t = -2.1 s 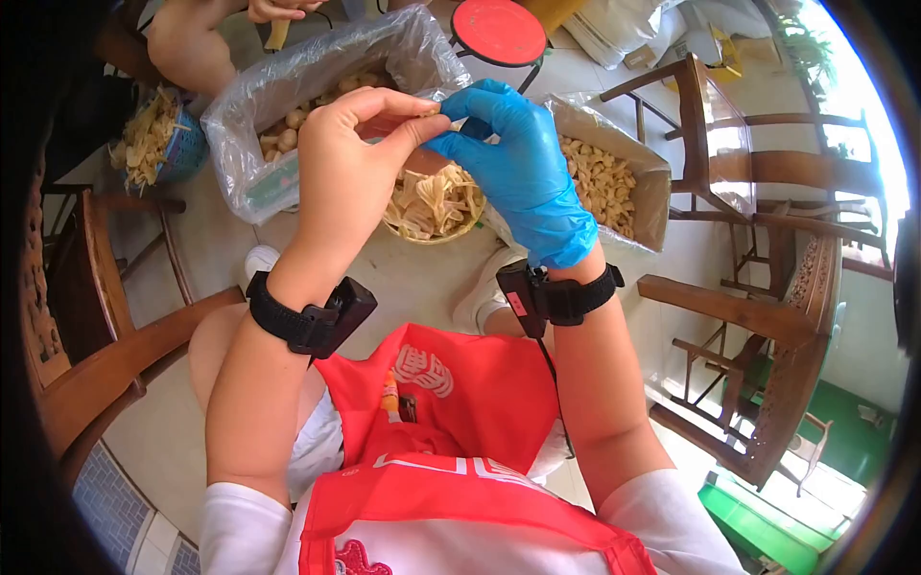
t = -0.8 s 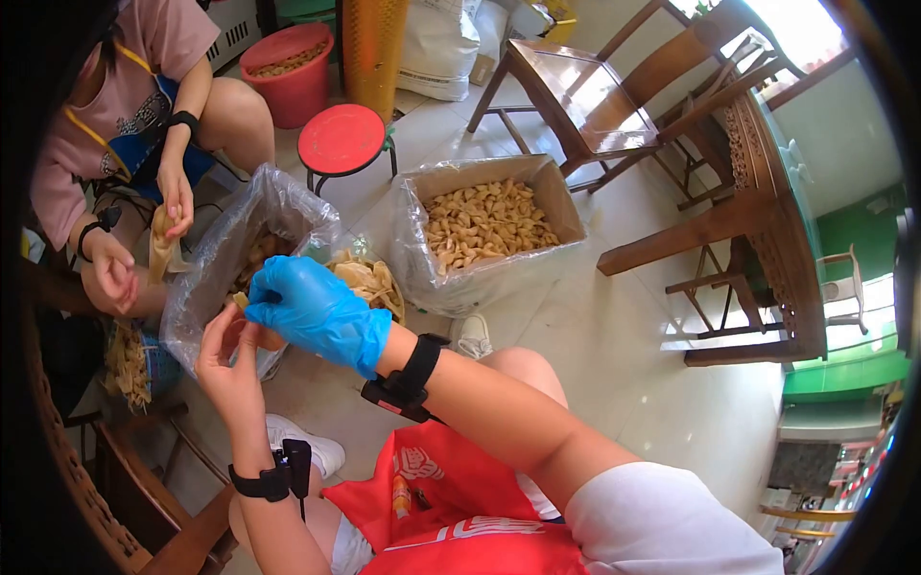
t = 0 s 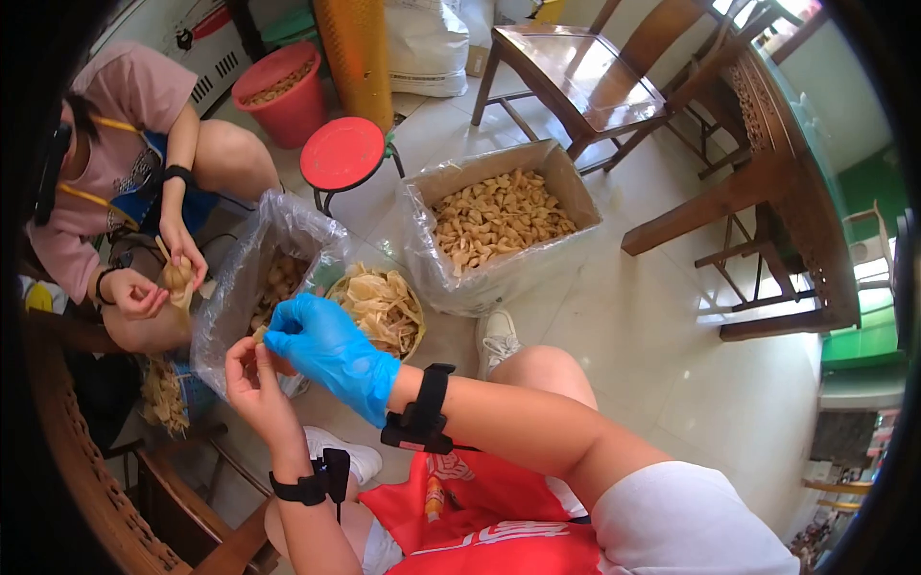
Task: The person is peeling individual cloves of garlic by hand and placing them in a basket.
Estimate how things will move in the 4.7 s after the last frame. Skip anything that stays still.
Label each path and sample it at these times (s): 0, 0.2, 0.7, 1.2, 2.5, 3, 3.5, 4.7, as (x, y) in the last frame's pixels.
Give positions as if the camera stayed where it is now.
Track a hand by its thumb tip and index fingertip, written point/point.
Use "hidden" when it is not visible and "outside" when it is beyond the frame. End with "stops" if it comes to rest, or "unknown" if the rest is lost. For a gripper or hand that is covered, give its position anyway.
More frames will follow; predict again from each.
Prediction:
garlic bulb: (279, 358) (288, 347) (300, 350) (295, 353) (290, 363) (298, 357) (315, 349) (290, 358)
left hand: (258, 343)/(257, 340) (259, 347)/(259, 341) (276, 357)/(274, 352) (273, 359)/(270, 356) (272, 365)/(269, 363) (273, 360)/(273, 358) (292, 352)/(289, 349) (267, 371)/(267, 368)
right hand: (273, 338)/(279, 337) (294, 302)/(306, 303) (455, 257)/(460, 254) (455, 252)/(460, 258) (456, 234)/(449, 228) (471, 249)/(468, 246) (486, 253)/(487, 252) (486, 221)/(488, 219)

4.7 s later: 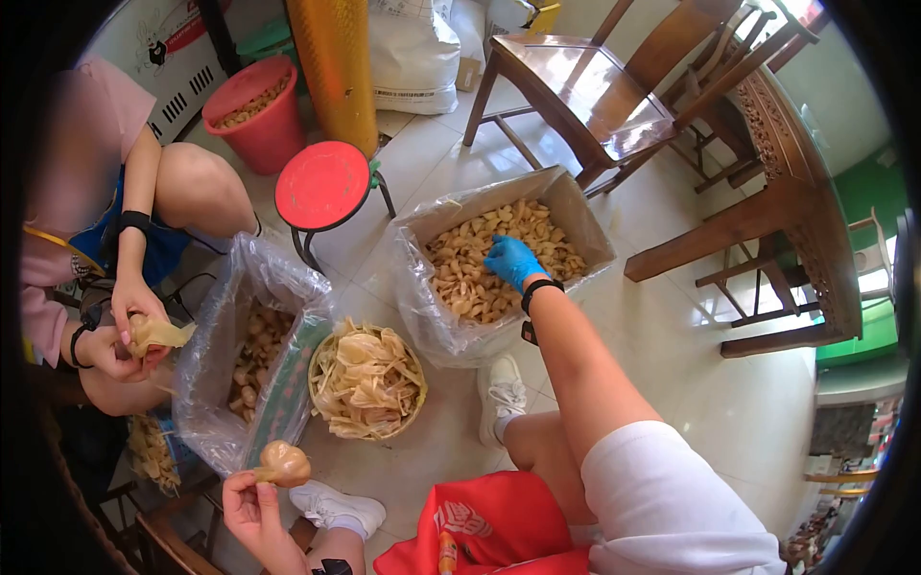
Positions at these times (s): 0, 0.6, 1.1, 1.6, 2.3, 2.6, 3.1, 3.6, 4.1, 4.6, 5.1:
garlic bulb: (285, 464) (288, 473) (286, 478) (293, 482) (284, 489) (270, 504) (272, 506) (261, 512) (262, 477) (290, 491) (295, 487)
left hand: (261, 483)/(260, 476) (266, 489)/(262, 485) (267, 500)/(257, 489) (275, 500)/(265, 497) (272, 506)/(263, 503) (260, 513)/(255, 510) (256, 495)/(253, 493) (231, 498)/(231, 495) (245, 471)/(222, 448) (255, 478)/(252, 474) (274, 489)/(271, 481)
right hand: (489, 262)/(491, 259) (484, 259)/(487, 257) (491, 236)/(493, 239) (463, 266)/(465, 262) (338, 352)/(336, 345) (347, 380)/(334, 373) (264, 503)/(259, 482) (239, 481)/(241, 484) (242, 457)/(255, 451) (255, 468)/(271, 462) (282, 444)/(286, 451)

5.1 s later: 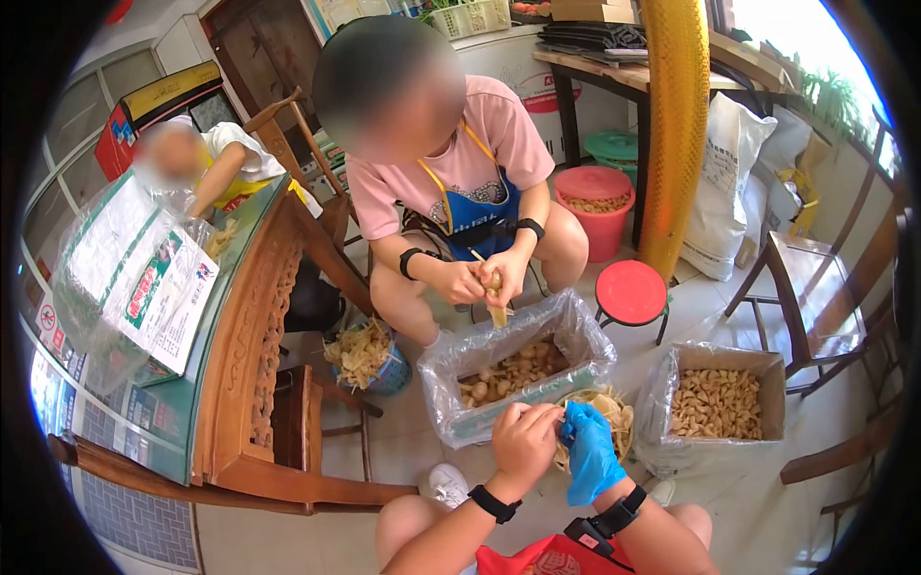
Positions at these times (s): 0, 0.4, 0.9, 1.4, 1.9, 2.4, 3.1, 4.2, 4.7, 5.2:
garlic bulb: (558, 428) (556, 412) (553, 413) (558, 398) (531, 389) (547, 401) (551, 406) (568, 406) (560, 404) (563, 414)
left hand: (552, 419)/(559, 412) (555, 404)/(554, 397) (550, 401)/(547, 399) (540, 395)/(542, 391) (492, 379)/(498, 375) (519, 390)/(523, 387) (560, 410)/(550, 390) (559, 397)/(553, 392) (553, 404)/(545, 397) (556, 408)/(550, 401)
right hand: (571, 404)/(567, 410) (566, 393)/(565, 396) (558, 401)/(559, 401) (582, 383)/(574, 384) (619, 360)/(614, 362) (585, 391)/(593, 380) (562, 394)/(559, 391) (572, 387)/(573, 388) (562, 397)/(570, 398) (560, 400)/(569, 401)

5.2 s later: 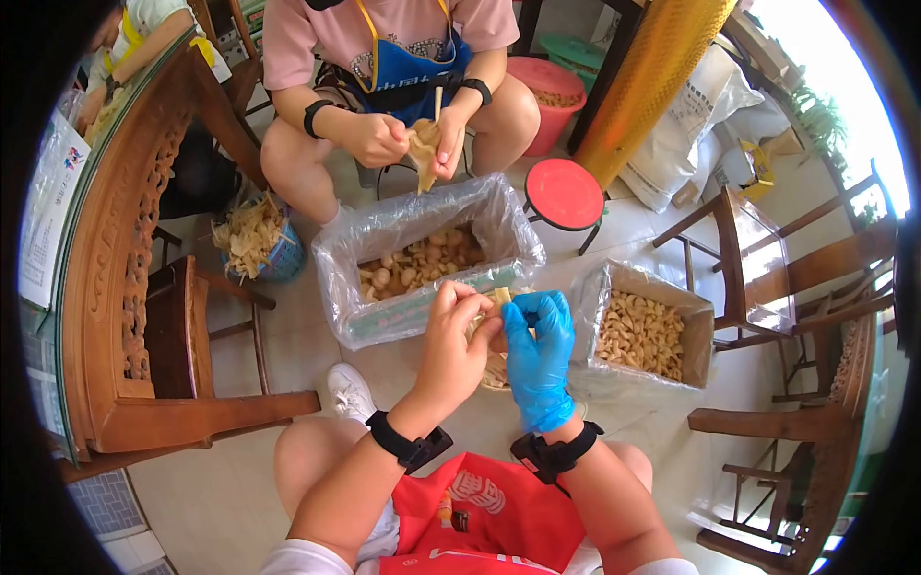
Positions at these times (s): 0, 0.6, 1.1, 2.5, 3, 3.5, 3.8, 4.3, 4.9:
garlic bulb: (492, 325) (500, 317) (493, 334) (501, 318) (493, 326) (370, 451) (370, 451) (370, 448) (372, 430)
left hand: (496, 322)/(489, 311) (507, 319)/(497, 311) (493, 327)/(483, 322) (494, 312)/(487, 308) (499, 315)/(499, 300) (322, 316)/(312, 285) (244, 329)/(240, 296) (235, 339)/(232, 306) (263, 343)/(262, 316)
right hand: (503, 313)/(516, 316) (525, 308)/(522, 308) (509, 329)/(513, 321) (502, 325)/(507, 297) (516, 296)/(508, 292) (445, 430)/(447, 415) (419, 451)/(419, 445) (382, 471)/(387, 470) (388, 447)/(395, 450)

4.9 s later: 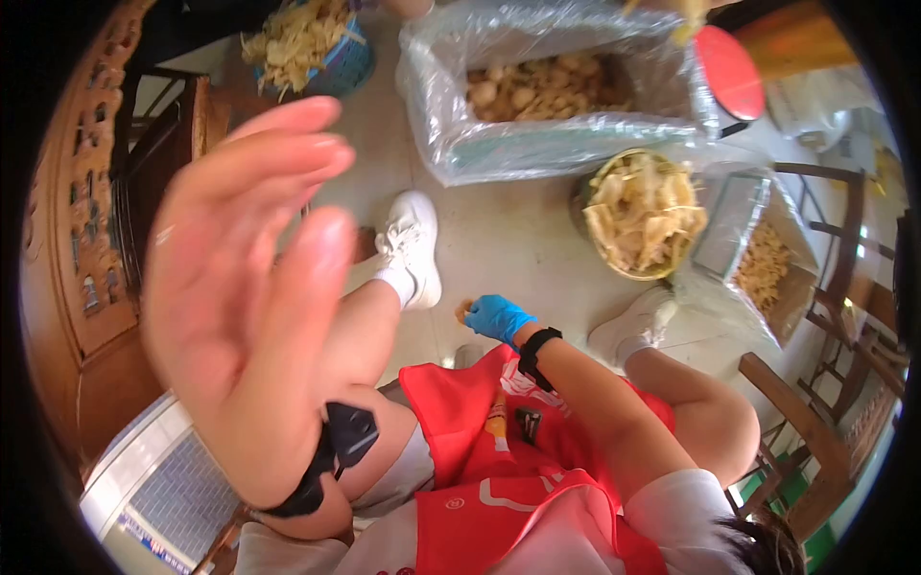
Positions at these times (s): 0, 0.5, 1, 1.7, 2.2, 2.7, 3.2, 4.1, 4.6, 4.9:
garlic bulb: (466, 312) hidden hidden hidden hidden hidden hidden hidden hidden (858, 396)
papery garlic skin: hidden hidden hidden hidden hidden hidden hidden hidden (782, 246) (796, 216)
left hand: (316, 226)/(314, 139) (688, 350)/(732, 262) (753, 287)/(752, 213) (745, 273)/(746, 191) (745, 270)/(759, 186) (744, 290)/(775, 229) (740, 294)/(766, 228) (756, 300)/(741, 232) (769, 304)/(753, 219) (714, 279)/(696, 201)
right hand: (465, 317)/(470, 319) (737, 337)/(718, 358) (797, 238)/(784, 232) (784, 242)/(744, 197) (767, 276)/(793, 208) (780, 256)/(780, 239) (810, 238)/(800, 232) (758, 236)/(760, 223) (799, 221)/(787, 212) (820, 201)/(813, 198)

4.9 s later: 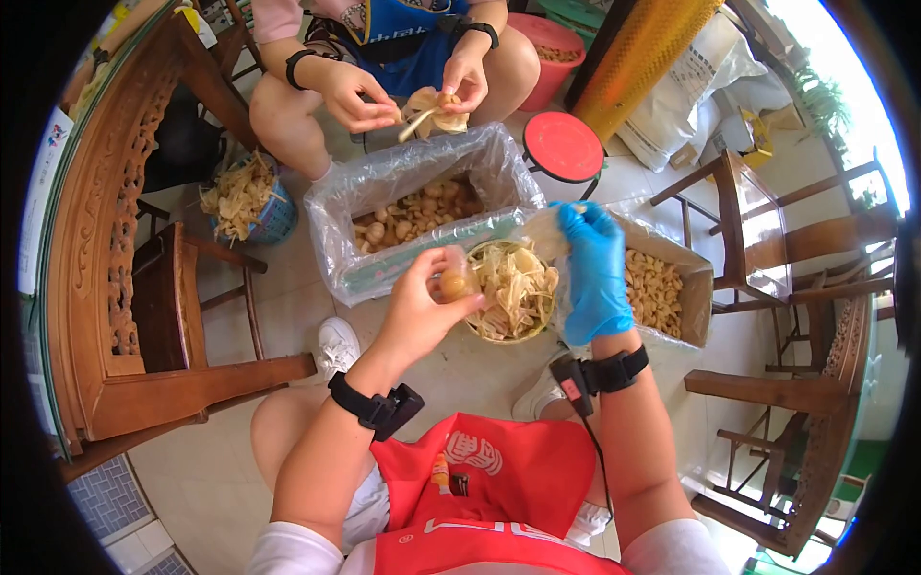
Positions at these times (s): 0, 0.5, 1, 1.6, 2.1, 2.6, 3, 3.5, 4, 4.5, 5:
garlic bulb: (456, 283) (464, 285) (459, 293) (476, 279) (476, 266) (496, 272) (505, 264) (523, 268) (459, 284) (472, 295) (457, 287)
cluster of garlic cloves: hidden hidden hidden hidden hidden hidden hidden (552, 230) (530, 220) (491, 240) (471, 238)
left hand: (483, 300)/(462, 259) (492, 305)/(473, 256) (480, 310)/(461, 255) (463, 257)/(477, 257) (478, 272)/(477, 256) (485, 278)/(497, 262) (492, 261)/(505, 247) (514, 264)/(525, 250) (448, 234)/(467, 242) (494, 251)/(494, 229) (477, 244)/(474, 231)
right hand: (562, 207)/(556, 209) (517, 258)/(525, 246) (540, 232)/(540, 230) (476, 296)/(470, 252) (494, 268)/(487, 243) (524, 235)/(498, 245) (538, 228)/(509, 237) (567, 226)/(537, 224) (553, 194)/(524, 222) (505, 237)/(492, 222) (492, 248)/(492, 216)

